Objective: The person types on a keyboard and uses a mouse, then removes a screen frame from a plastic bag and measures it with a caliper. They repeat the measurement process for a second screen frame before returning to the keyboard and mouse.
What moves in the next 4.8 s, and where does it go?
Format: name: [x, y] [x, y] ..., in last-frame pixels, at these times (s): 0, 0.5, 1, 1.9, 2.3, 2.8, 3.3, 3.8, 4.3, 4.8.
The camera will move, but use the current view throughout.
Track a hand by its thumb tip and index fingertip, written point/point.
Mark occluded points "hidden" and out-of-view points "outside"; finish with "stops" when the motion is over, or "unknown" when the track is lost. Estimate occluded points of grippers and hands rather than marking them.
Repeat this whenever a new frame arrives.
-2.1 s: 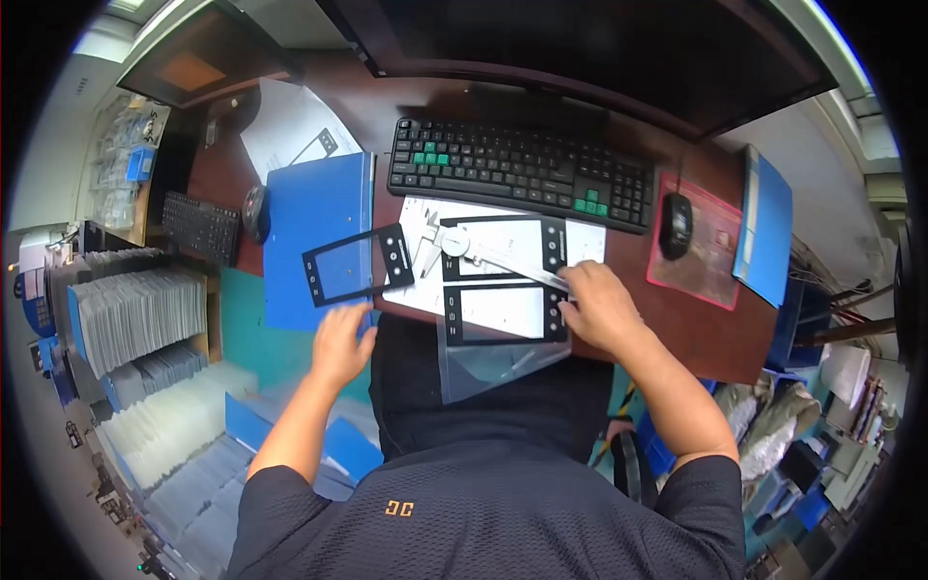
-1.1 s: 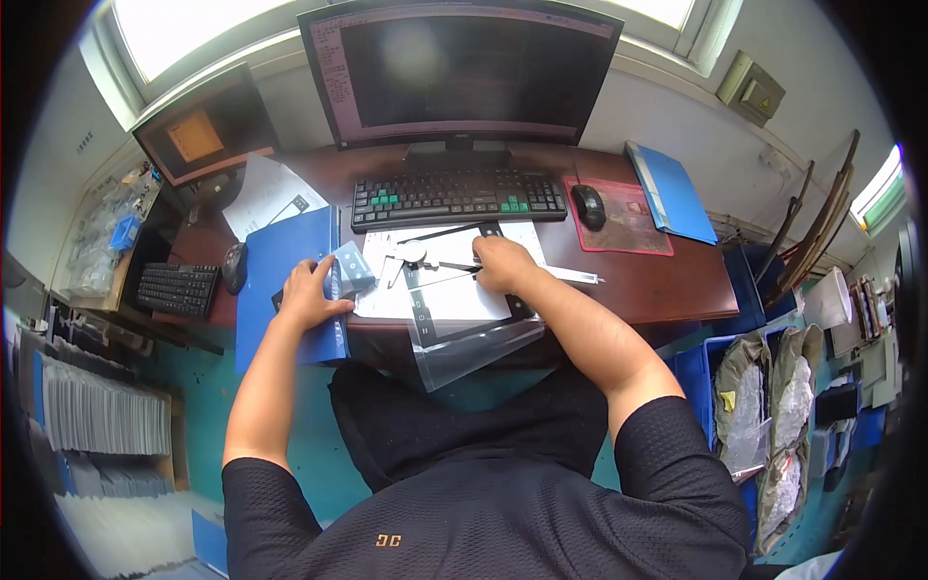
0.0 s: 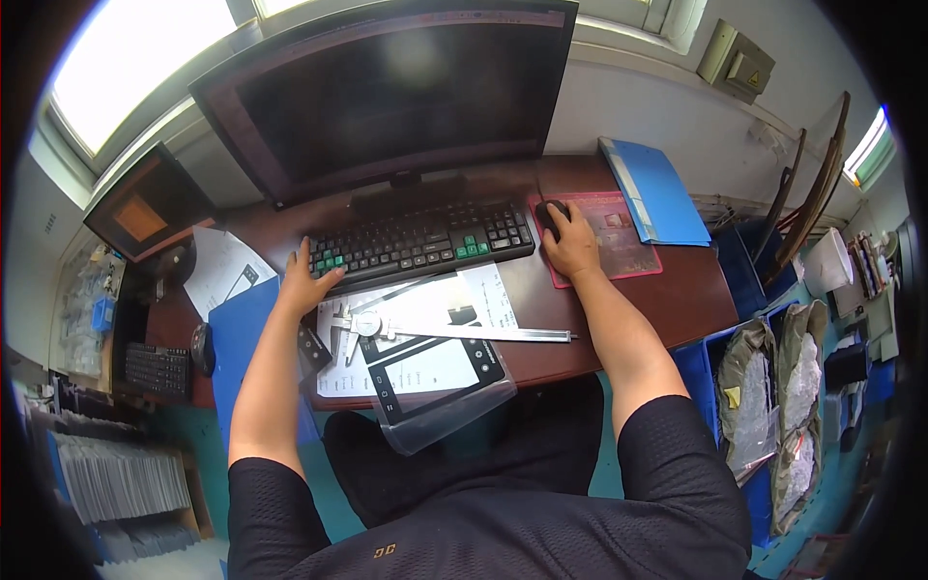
left hand: [339, 272]/[304, 238] [336, 283]/[306, 242] [340, 285]/[316, 251] [389, 305]/[374, 272] [386, 297]/[371, 261] [375, 301]/[360, 267] [370, 286]/[354, 254] [382, 260]/[364, 235] [342, 270]/[323, 245] [343, 284]/[315, 246]
right hand: [550, 229]/[553, 203] [548, 230]/[549, 206] [553, 225]/[560, 198] [559, 228]/[562, 202] [555, 231]/[555, 205] [555, 233]/[554, 205] [557, 230]/[561, 201] [559, 231]/[564, 201] [498, 260]/[505, 242] [500, 246]/[509, 229]

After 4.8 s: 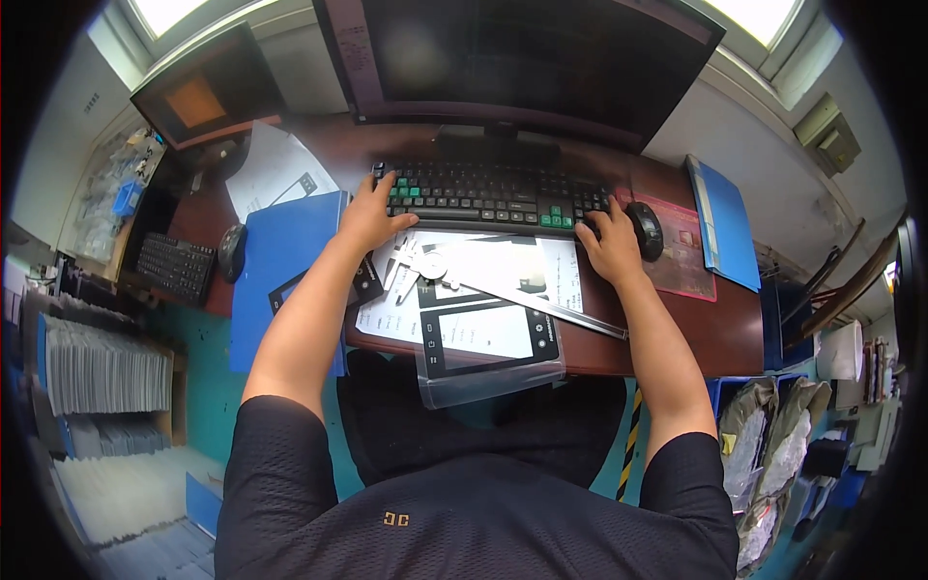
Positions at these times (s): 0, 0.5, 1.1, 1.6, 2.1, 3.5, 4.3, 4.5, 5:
metal dial caliper: [478, 283] [478, 283] [478, 283] [478, 283] [478, 283] [478, 283] [478, 283] [478, 283] [457, 291]
small black glass screen frame: [358, 284] [358, 284] [358, 284] [358, 284] [358, 284] [358, 284] [358, 284] [358, 284] [325, 285]
black computer mouse: [645, 231] [640, 220] [635, 218] [636, 219] [633, 217] [636, 219] [639, 221] [634, 216] [642, 231]
left hand: [410, 218]/[389, 171] [412, 223]/[389, 174] [409, 221]/[386, 173] [409, 222]/[385, 174] [406, 222]/[383, 174] [410, 224]/[386, 165] [421, 201]/[399, 154] [398, 198]/[380, 159] [319, 323]/[294, 271]
right hand: [581, 227]/[593, 213] [636, 225]/[653, 203] [632, 230]/[637, 206] [633, 231]/[639, 206] [631, 231]/[637, 204] [635, 230]/[644, 203] [638, 232]/[649, 206] [632, 226]/[645, 198] [511, 298]/[493, 270]

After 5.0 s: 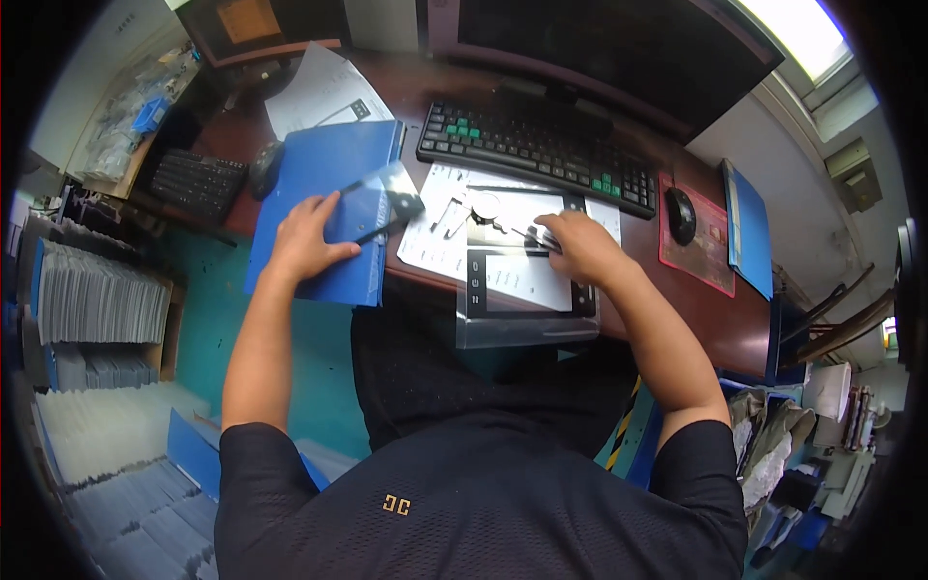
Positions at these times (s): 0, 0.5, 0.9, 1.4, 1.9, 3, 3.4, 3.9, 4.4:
metal dial caliper: [515, 229] [532, 224] [482, 318] [527, 221] [732, 99] [775, 255] [748, 249] [708, 253] [628, 231]
small black glass screen frame: [370, 207] [328, 199] stops
large black glass screen frame: [528, 284] [528, 284] [544, 278] [550, 189] [664, 184] [703, 307] [675, 318] [639, 332] [565, 335]
black glass screen frame: [516, 215] [516, 215] [531, 218] hidden hidden [579, 273] [577, 214] [563, 249] [563, 249]
clear plastic bag: [526, 325] [524, 327] [519, 365] [564, 326] [580, 305] [580, 293] [579, 221] [544, 285] [554, 283]
left hand: [351, 249]/[333, 193] [473, 332]/[475, 313] [502, 319]/[506, 313] [530, 283]/[527, 247] [525, 299]/[533, 258] [506, 270]/[510, 269] [499, 208]/[484, 216] [462, 318]/[491, 289] [529, 334]/[538, 308]
right hand: [556, 251]/[542, 220] [562, 251]/[566, 239] [511, 331]/[507, 297] [564, 220]/[573, 218] [716, 135]/[723, 145] [763, 269]/[756, 275] [733, 273]/[725, 277] [693, 279]/[690, 281] [607, 280]/[614, 282]

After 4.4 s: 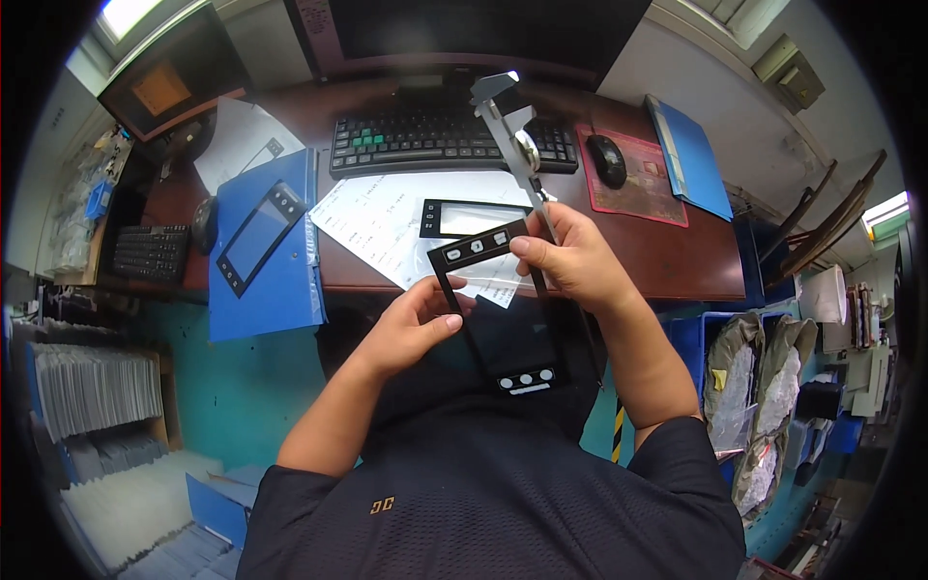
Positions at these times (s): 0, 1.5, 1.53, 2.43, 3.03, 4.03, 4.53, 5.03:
metal dial caliper: [534, 188] [508, 244] [515, 242] [562, 202] [506, 300] [483, 310] [485, 311] hidden
large black glass screen frame: [499, 307] [375, 308] [366, 305] [389, 321] [322, 324] stops
left hand: [459, 315]/[465, 288] [366, 339]/[391, 311] [355, 335]/[377, 303] [369, 359]/[389, 319] [308, 370]/[310, 308] unknown
right hand: [513, 242]/[526, 241] [492, 301]/[513, 298] [498, 301]/[518, 298] [562, 252]/[556, 251] [525, 313]/[509, 267] [505, 324]/[483, 278] [513, 321]/[486, 279] unknown

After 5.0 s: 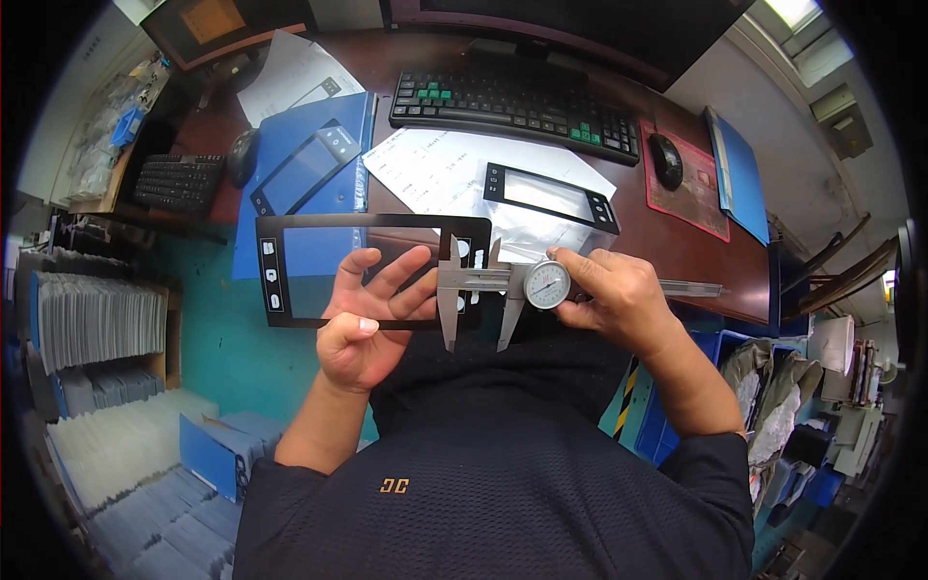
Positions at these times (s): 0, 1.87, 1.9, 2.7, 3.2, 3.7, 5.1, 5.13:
metal dial caliper: hidden [577, 248] [581, 246] [566, 229] [525, 231] [513, 234] [522, 243] [522, 243]
large black glass screen frame: [373, 273] [373, 224] [376, 221] [364, 206] [325, 232] [324, 235] [317, 253] [317, 253]
left hand: [368, 328]/[373, 243] [368, 291]/[382, 194] [369, 288]/[383, 190] [354, 274]/[370, 177] [323, 294]/[327, 206] [317, 292]/[323, 208] [320, 315]/[314, 225] [320, 315]/[314, 225]

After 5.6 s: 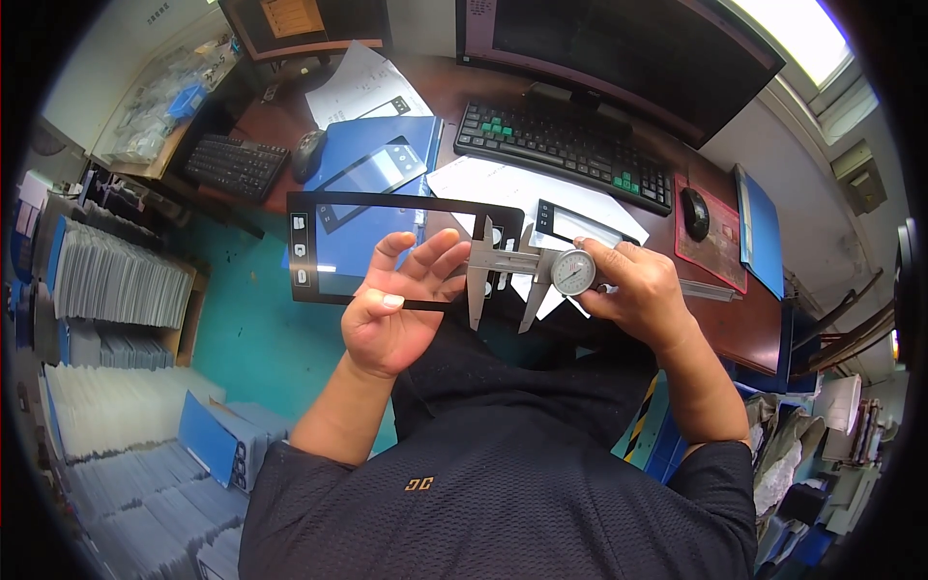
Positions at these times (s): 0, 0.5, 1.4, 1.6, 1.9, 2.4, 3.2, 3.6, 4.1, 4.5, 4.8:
large black glass screen frame: [405, 251] [405, 253] [404, 253] [405, 255] [403, 253] [410, 249] [422, 243] [423, 245] [421, 247] hidden hidden
left hand: [394, 305]/[407, 227] [395, 305]/[409, 229] [396, 306]/[409, 231] [396, 307]/[410, 232] [394, 306]/[407, 232] [399, 301]/[414, 228] [409, 295]/[425, 222] stops
right hand: [585, 286]/[582, 242] [585, 289]/[583, 242] [583, 288]/[582, 240] [585, 290]/[583, 241] [582, 292]/[580, 243] [582, 290]/[584, 246] [599, 287]/[594, 236] [603, 282]/[595, 239] [597, 288]/[592, 241] unknown

